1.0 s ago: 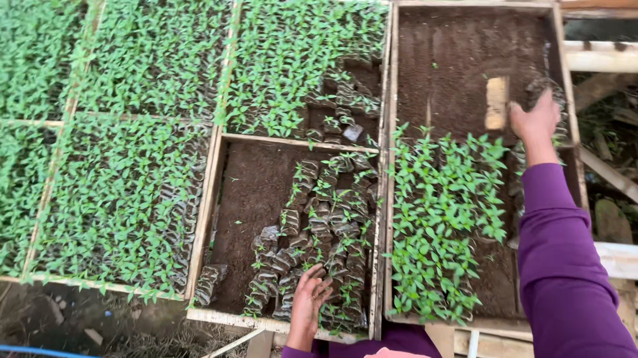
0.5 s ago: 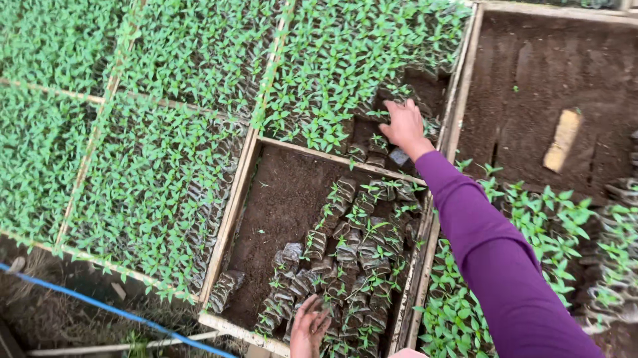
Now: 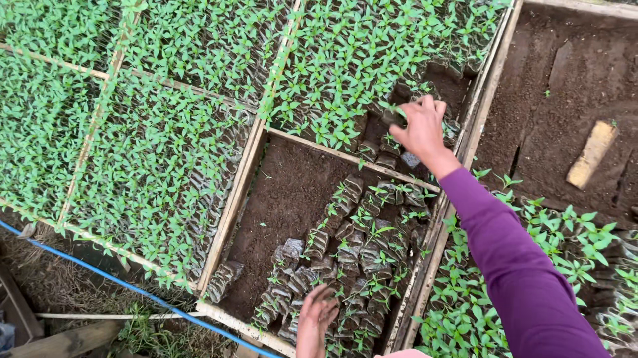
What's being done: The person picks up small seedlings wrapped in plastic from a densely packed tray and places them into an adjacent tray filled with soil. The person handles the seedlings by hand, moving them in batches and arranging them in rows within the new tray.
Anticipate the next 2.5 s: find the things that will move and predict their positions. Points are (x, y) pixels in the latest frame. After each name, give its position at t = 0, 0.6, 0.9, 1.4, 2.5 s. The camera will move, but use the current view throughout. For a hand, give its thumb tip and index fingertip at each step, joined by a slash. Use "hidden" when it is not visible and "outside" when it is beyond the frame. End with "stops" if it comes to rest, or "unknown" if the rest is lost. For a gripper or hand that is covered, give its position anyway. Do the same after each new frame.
plastic-wrapped seedling bunch: (398, 112) (410, 202) (360, 248) (348, 250) (340, 219)
left hand: (324, 297)/(326, 283) (342, 270)/(345, 254) (352, 258)/(345, 230) (346, 237)/(346, 235) (337, 212)/(338, 201)
right hand: (391, 124)/(393, 110) (389, 195)/(397, 173) (358, 245)/(360, 226) (382, 125)/(385, 116) (378, 118)/(387, 103)

